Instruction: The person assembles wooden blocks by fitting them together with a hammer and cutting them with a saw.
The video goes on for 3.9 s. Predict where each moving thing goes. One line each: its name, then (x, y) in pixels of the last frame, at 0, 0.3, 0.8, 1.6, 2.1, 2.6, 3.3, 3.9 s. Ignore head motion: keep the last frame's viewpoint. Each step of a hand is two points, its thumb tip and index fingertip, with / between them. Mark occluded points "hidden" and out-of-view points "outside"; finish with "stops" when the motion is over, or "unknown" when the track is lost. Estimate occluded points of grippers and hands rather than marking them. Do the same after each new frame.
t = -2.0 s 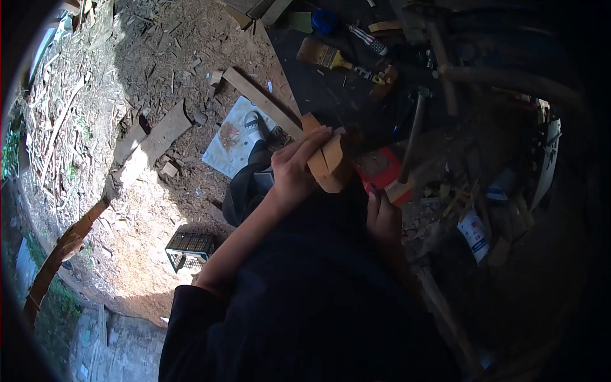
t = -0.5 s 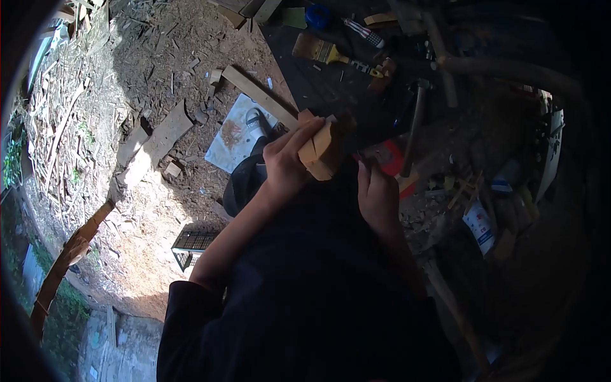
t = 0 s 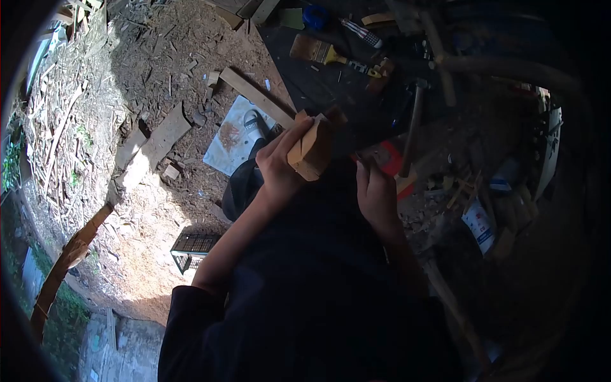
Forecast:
tapered wooden block with a slit: (311, 149) (322, 156) (318, 151) (309, 164) (315, 159) (323, 139) (293, 203) (277, 193)
thin wooden strip: (327, 116) (337, 129) (339, 124) (328, 136) (335, 136) (360, 92) (355, 103) (330, 123)
hand saw: (347, 145) (347, 148) (395, 124) (358, 73) (372, 67) (445, 20) (466, 22) (363, 41)
left hand: (321, 149)/(312, 121) (326, 156)/(319, 128) (324, 151)/(319, 122) (318, 162)/(315, 135) (323, 161)/(318, 130) (329, 79)/(320, 66) (261, 149)/(319, 80) (326, 151)/(325, 111)
right hand: (361, 173)/(360, 171) (358, 170)/(359, 164) (380, 181)/(377, 177) (341, 129)/(333, 141) (351, 126)/(343, 143) (397, 100)/(382, 72) (418, 91)/(401, 102) (356, 113)/(350, 128)

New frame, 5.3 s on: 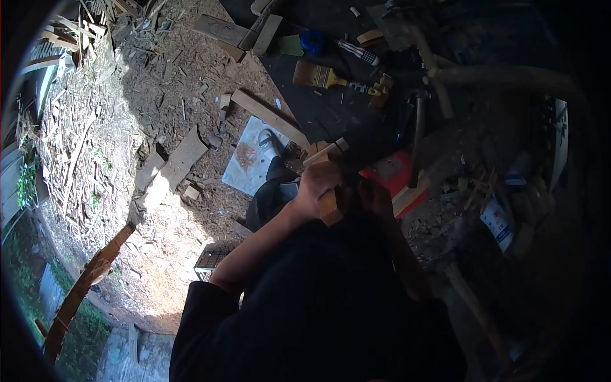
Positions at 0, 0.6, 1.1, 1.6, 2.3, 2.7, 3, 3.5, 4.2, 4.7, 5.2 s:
tapered wooden block with a slit: (330, 199) (332, 202) (332, 205) (335, 211) (332, 202) (329, 197) (330, 198) (330, 201) (332, 197) (339, 209) (334, 202)
hand saw: (338, 153) (337, 142) (341, 151) (340, 155) (353, 171) (339, 156) (342, 157) (334, 143) (349, 160) (339, 140) (344, 152)
left hand: (345, 187)/(339, 191) (348, 194)/(339, 193) (346, 191)/(340, 196) (350, 202)/(344, 200) (344, 184)/(337, 192) (342, 185)/(334, 192) (341, 183)/(335, 189) (341, 187)/(335, 192) (341, 177)/(333, 184) (351, 198)/(343, 200) (353, 200)/(344, 192)
right hand: (359, 184)/(360, 179) (358, 187)/(357, 178) (362, 194)/(366, 189) (359, 183)/(363, 187) (366, 185)/(368, 186) (356, 173)/(357, 173) (358, 174)/(359, 171) (350, 166)/(352, 164) (361, 180)/(362, 179) (357, 179)/(360, 179) (357, 175)/(359, 175)

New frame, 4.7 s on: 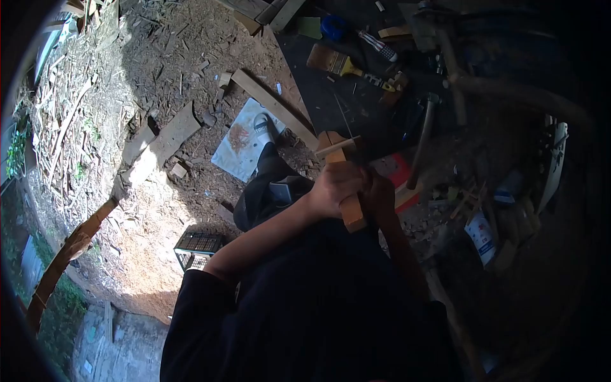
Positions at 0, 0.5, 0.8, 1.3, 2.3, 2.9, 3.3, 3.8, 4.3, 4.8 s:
hand saw: (347, 130) (351, 143) (353, 137) (352, 136) (363, 168) (358, 149) (361, 153) (356, 142) stops
left hand: (362, 190)/(354, 192) (364, 193)/(356, 183) (365, 197)/(359, 189) (363, 183)/(357, 186) stops
right hand: (362, 172)/(364, 173) (362, 168)/(363, 169) (363, 163)/(363, 165) (361, 163)/(362, 163) (377, 188)/(377, 187) (370, 175)/(372, 176) (374, 176)/(375, 179) (368, 167)/(369, 166) (367, 165)/(369, 165) (370, 170)/(371, 171)

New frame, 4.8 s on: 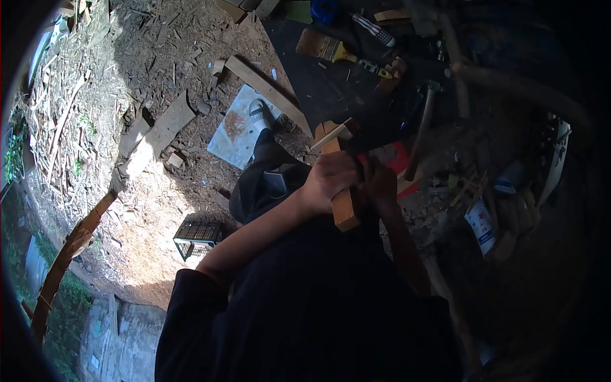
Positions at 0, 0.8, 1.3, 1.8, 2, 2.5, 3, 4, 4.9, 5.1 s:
tapered wooden block with a slit: (341, 196) (336, 181) (340, 107) (305, 160) (295, 273) (255, 279) (351, 245) (365, 239) (357, 137) (349, 141)
thin wooden strip: (330, 136) (333, 129) (360, 126) (393, 125) (442, 166) (445, 209) (391, 275) (399, 211) hidden hidden
hand saw: (349, 131) (352, 136) (370, 131) (389, 133) (407, 145) (517, 172) (549, 209) (520, 158) (386, 78) (371, 81)
left hand: (357, 181)/(351, 184) (354, 166)/(347, 171) (351, 130)/(345, 118) (372, 159)/(378, 129) (403, 204)/(426, 179) (390, 250)/(427, 249) (384, 321)/(401, 241) (359, 208)/(385, 208) (365, 154)/(363, 122) (367, 155)/(364, 129)
right hand: (364, 163)/(366, 163) (363, 163)/(364, 161) (368, 155)/(369, 156) (394, 177)/(392, 169) (407, 202)/(404, 189) (433, 228)/(429, 212) (436, 250)/(446, 231) (436, 205)/(416, 212) (383, 113)/(386, 103) (426, 128)/(446, 121)

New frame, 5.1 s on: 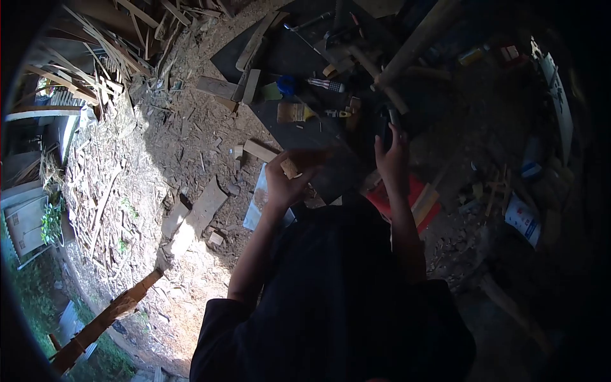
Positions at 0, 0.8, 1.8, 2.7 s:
tapered wooden block with a slit: (302, 162) (320, 159) (304, 167) (309, 156)
claw hammer: (397, 134) (404, 188) (399, 173) (423, 139)
left hand: (318, 168)/(310, 152) (331, 166)/(320, 144) (320, 171)/(310, 153) (299, 136)/(299, 127)
right hand: (375, 137)/(392, 124) (400, 201)/(398, 194) (400, 188)/(398, 185) (412, 147)/(422, 141)

